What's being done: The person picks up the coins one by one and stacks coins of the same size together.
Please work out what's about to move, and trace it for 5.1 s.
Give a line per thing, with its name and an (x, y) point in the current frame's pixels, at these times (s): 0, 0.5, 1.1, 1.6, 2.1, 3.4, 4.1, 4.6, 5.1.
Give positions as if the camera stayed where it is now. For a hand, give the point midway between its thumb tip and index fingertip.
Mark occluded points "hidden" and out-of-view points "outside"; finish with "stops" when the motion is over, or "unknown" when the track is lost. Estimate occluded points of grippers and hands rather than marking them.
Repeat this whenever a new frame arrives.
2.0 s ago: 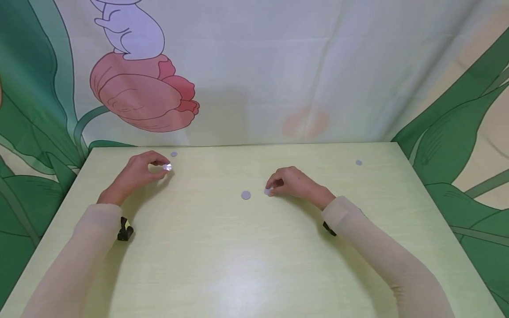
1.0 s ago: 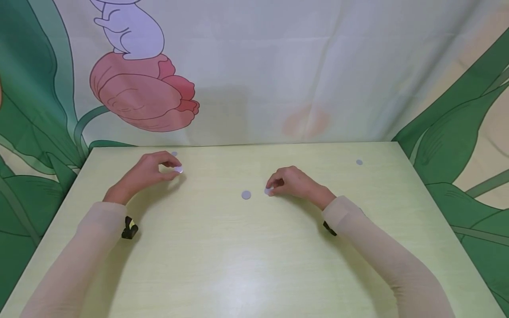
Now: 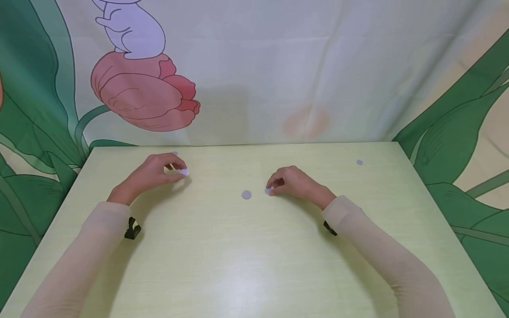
medium silver coin: (185, 171) (187, 170) (191, 170) (198, 172) (205, 173) (242, 181) (252, 186) (258, 188) (260, 189)
left hand: (188, 172) (190, 170) (194, 171) (200, 172) (207, 173) (239, 181) (247, 184) (252, 187) (255, 187)

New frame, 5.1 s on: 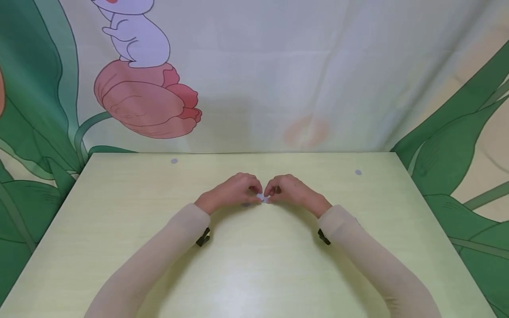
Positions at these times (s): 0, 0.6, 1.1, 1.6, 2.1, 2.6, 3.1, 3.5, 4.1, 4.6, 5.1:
right hand: (260, 195) (261, 196) (262, 195) (262, 195) (266, 191) (291, 173) (330, 155) (339, 160) (342, 168) stops

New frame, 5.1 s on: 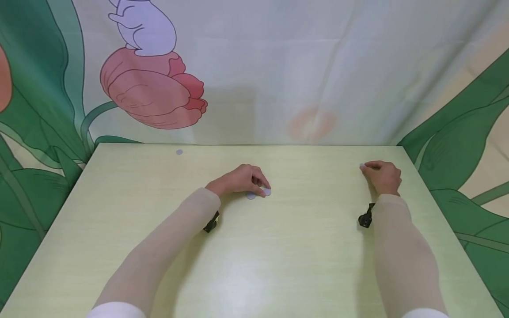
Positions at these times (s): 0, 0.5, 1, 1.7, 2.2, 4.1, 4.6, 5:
small silver coin: (363, 166) (362, 166) (359, 165) (359, 164) (357, 164) (349, 168) (344, 168) (344, 166)
right hand: (346, 165) (346, 166) (342, 163) (344, 161) (341, 164) (333, 168) (330, 167) (329, 167)

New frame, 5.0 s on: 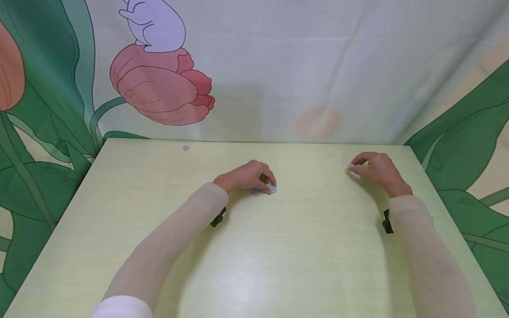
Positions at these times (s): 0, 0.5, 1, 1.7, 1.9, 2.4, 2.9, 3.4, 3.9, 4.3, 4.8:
small silver coin: (350, 165) (347, 165) (344, 164) (336, 167) (333, 167) (329, 168) (324, 169) (319, 170) (315, 172) (310, 174) (301, 179)
right hand: (335, 165) (332, 165) (329, 165) (321, 168) (319, 168) (316, 169) (311, 170) (308, 171) (304, 172) (300, 175) (292, 179)

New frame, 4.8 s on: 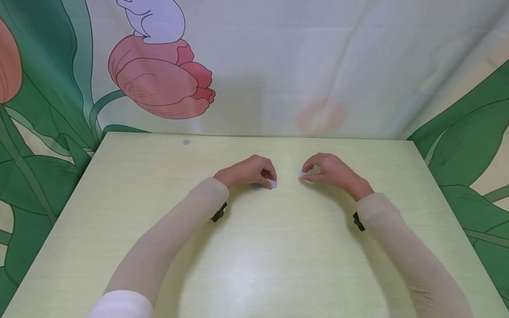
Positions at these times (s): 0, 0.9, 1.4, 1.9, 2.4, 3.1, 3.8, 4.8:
small silver coin: (302, 174) (286, 184) stops
left hand: (266, 182) (266, 182) (266, 182) (266, 182) (261, 173) (213, 150) (189, 143) (189, 145)
right hand: (293, 175) (278, 183) stops

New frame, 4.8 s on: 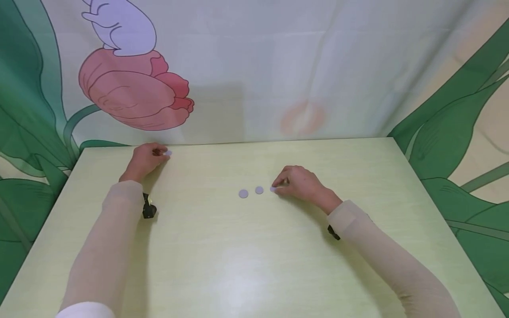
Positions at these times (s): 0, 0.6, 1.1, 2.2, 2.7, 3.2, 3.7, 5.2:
small silver coin: (169, 153) (169, 155) (170, 160) (171, 161) (170, 161) (171, 159) (172, 160) (187, 162)
left hand: (173, 154) (173, 155) (174, 158) (175, 161) (174, 161) (174, 160) (176, 160) (189, 163)

